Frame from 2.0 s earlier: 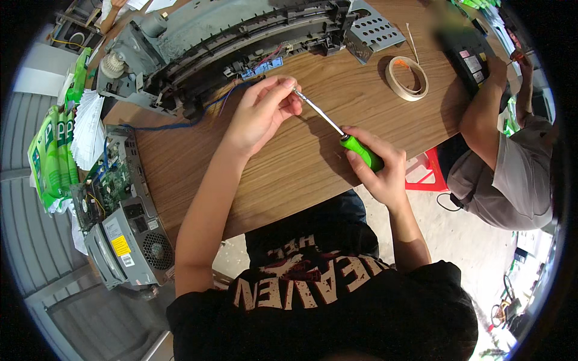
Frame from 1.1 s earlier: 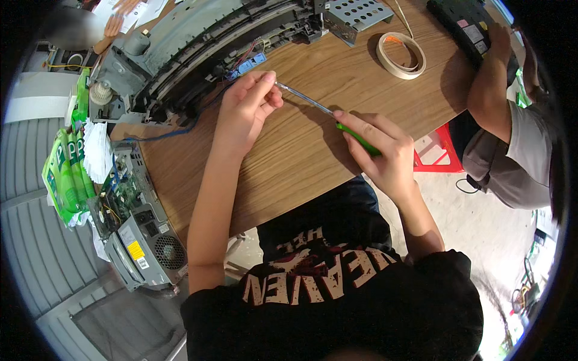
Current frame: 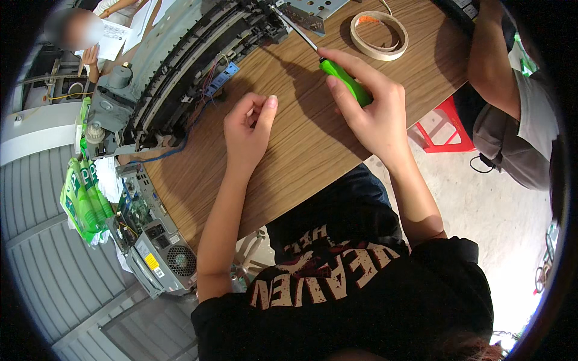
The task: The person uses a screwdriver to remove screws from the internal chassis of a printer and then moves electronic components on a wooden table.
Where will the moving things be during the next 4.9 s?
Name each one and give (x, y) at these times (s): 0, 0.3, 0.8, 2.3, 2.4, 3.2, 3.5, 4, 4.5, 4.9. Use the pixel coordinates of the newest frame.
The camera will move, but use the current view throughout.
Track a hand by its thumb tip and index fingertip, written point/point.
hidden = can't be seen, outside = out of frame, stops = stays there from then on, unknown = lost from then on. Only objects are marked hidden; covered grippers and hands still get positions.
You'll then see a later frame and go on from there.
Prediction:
green-handled screwdriver: (329, 66) (327, 65) (324, 67) (335, 59) (334, 61) (337, 57) (335, 55) (339, 52) (336, 56) (329, 61)
left hand: (273, 99)/(272, 110) (274, 99)/(272, 109) (284, 59)/(307, 58) (318, 43)/(331, 41) (317, 43)/(331, 40) (332, 57)/(334, 34) (332, 56)/(333, 30) (334, 57)/(339, 38) (327, 50)/(330, 32) (313, 55)/(323, 28)
right hand: (335, 81)/(326, 55) (332, 80)/(323, 53) (339, 69)/(317, 52) (350, 103)/(361, 77) (355, 99)/(359, 75) (356, 100)/(363, 77) (374, 91)/(374, 60) (358, 95)/(365, 68) (353, 99)/(365, 70) (379, 89)/(361, 72)

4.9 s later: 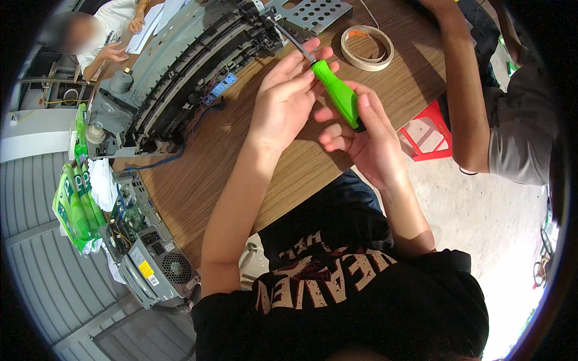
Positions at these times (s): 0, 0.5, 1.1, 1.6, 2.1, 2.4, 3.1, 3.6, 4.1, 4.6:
green-handled screwdriver: (322, 71) (324, 77) (327, 79) (328, 80) (324, 76) (333, 75) (328, 90) (339, 83) (338, 85) (357, 85)
left hand: (308, 66)/(317, 42) (317, 59)/(323, 50) (319, 67)/(317, 47) (322, 69)/(319, 48) (317, 62)/(319, 47) (327, 60)/(327, 46) (318, 112)/(318, 84) (308, 140)/(315, 118) (293, 145)/(295, 133) (322, 159)/(321, 129)
right hand: (367, 95)/(351, 81) (330, 117)/(334, 87) (336, 113)/(339, 89) (334, 115)/(339, 92) (332, 110)/(337, 86) (342, 108)/(343, 85) (332, 126)/(344, 107) (336, 112)/(346, 97) (339, 110)/(350, 98) (354, 112)/(364, 101)

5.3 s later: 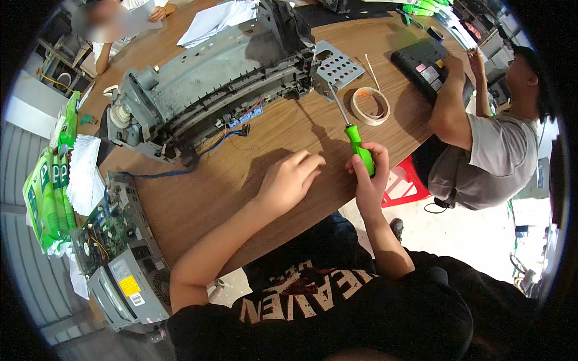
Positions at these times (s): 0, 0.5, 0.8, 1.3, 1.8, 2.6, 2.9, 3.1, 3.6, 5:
green-handled screwdriver: (352, 133) (342, 144) (343, 159) (337, 164) (334, 165) (331, 166) (330, 167) (347, 154) (354, 129) hidden
small silver screw: (330, 85) (299, 105) (293, 126) (285, 129) (282, 127) (283, 127) (283, 127) (306, 103) (321, 76) hidden
left hand: (315, 173)/(317, 163) (289, 134)/(290, 121) (277, 126)/(279, 113) (276, 129)/(278, 116) (276, 128)/(277, 118) (276, 129)/(279, 119) (276, 127)/(283, 119) (275, 125)/(285, 119) (307, 81)/(310, 66) (309, 60)/(286, 41)
right hand: (354, 156)/(362, 146) (356, 165)/(355, 148) (359, 181)/(356, 165) (352, 185)/(351, 169) (346, 186)/(346, 172) (339, 189)/(337, 176) (338, 189)/(340, 176) (350, 179)/(355, 166) (360, 153)/(366, 140) unknown

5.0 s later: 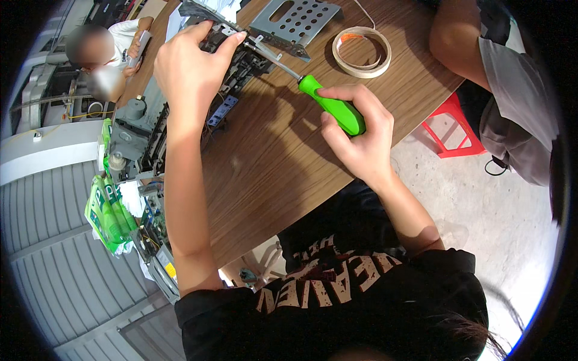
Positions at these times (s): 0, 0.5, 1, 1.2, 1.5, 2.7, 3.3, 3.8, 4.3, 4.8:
green-handled screwdriver: hidden (309, 81) (311, 86) (319, 84) (324, 85) (319, 85) (317, 80) (315, 75) (319, 74) (315, 79)
left hand: (242, 35)/(210, 28) (243, 31)/(212, 24) (242, 42)/(214, 30) (288, 87)/(296, 80) (308, 83)/(331, 75) (312, 75)/(322, 73) (312, 77)/(323, 70) (304, 78)/(322, 62) (312, 73)/(322, 67) (310, 78)/(324, 68)

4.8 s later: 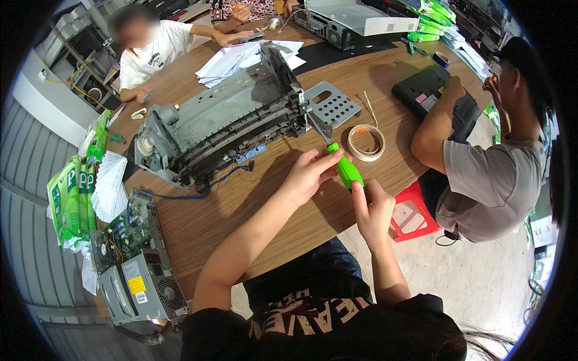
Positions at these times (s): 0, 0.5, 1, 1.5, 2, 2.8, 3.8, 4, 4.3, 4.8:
green-handled screwdriver: (337, 153) (339, 150) (332, 142) (337, 138) (341, 140) (340, 141) (343, 137) (347, 136) (353, 135) (345, 139)
left hand: (336, 152)/(343, 148) (343, 141)/(344, 147) (329, 150)/(342, 145) (267, 104)/(266, 97) (272, 109)/(265, 104) (282, 108)/(271, 102) (288, 106)/(276, 104) (291, 105)/(278, 104) stops
right hand: (352, 184)/(361, 194) (349, 185)/(366, 167) (347, 176)/(359, 162) (349, 170)/(363, 150) (352, 166)/(364, 146) (367, 149)/(340, 156) (356, 156)/(357, 138) (361, 146)/(358, 140) (372, 141)/(350, 143) (348, 159)/(354, 136)

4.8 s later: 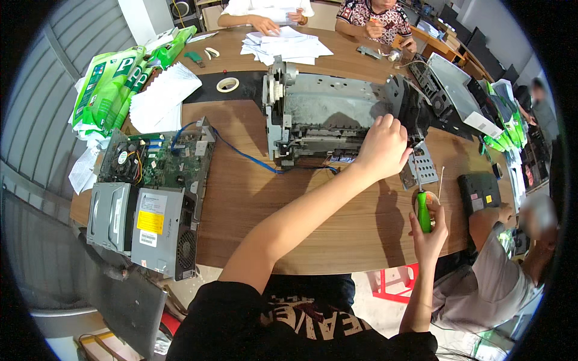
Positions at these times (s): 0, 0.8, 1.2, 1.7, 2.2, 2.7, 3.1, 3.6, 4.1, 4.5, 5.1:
green-handled screwdriver: (422, 198) (426, 195) (429, 192) (430, 192) (427, 195) (427, 194) (429, 193) (418, 190) (403, 233) (403, 238) (407, 235)
gray printer chassis: (340, 116) (337, 114) (338, 113) (338, 112) (338, 114) (339, 113) (335, 116) (332, 113) (341, 113) (323, 108) (309, 112)
left hand: (408, 152)/(396, 139) (410, 150)/(399, 137) (408, 148)/(398, 135) (409, 149)/(399, 136) (409, 148)/(399, 136) (403, 148)/(396, 136) (398, 147)/(394, 135) (389, 145)/(387, 129) (381, 139)/(388, 125) (359, 129)/(367, 118) (366, 141)/(348, 126)
right hand: (416, 215)/(429, 200) (434, 204)/(421, 199) (427, 209)/(432, 198) (432, 202)/(436, 192) (437, 197)/(424, 199) (428, 206)/(434, 195) (431, 200)/(435, 191) (427, 195)/(412, 198) (405, 238)/(394, 242) (403, 243)/(393, 243) (409, 241)/(398, 233)

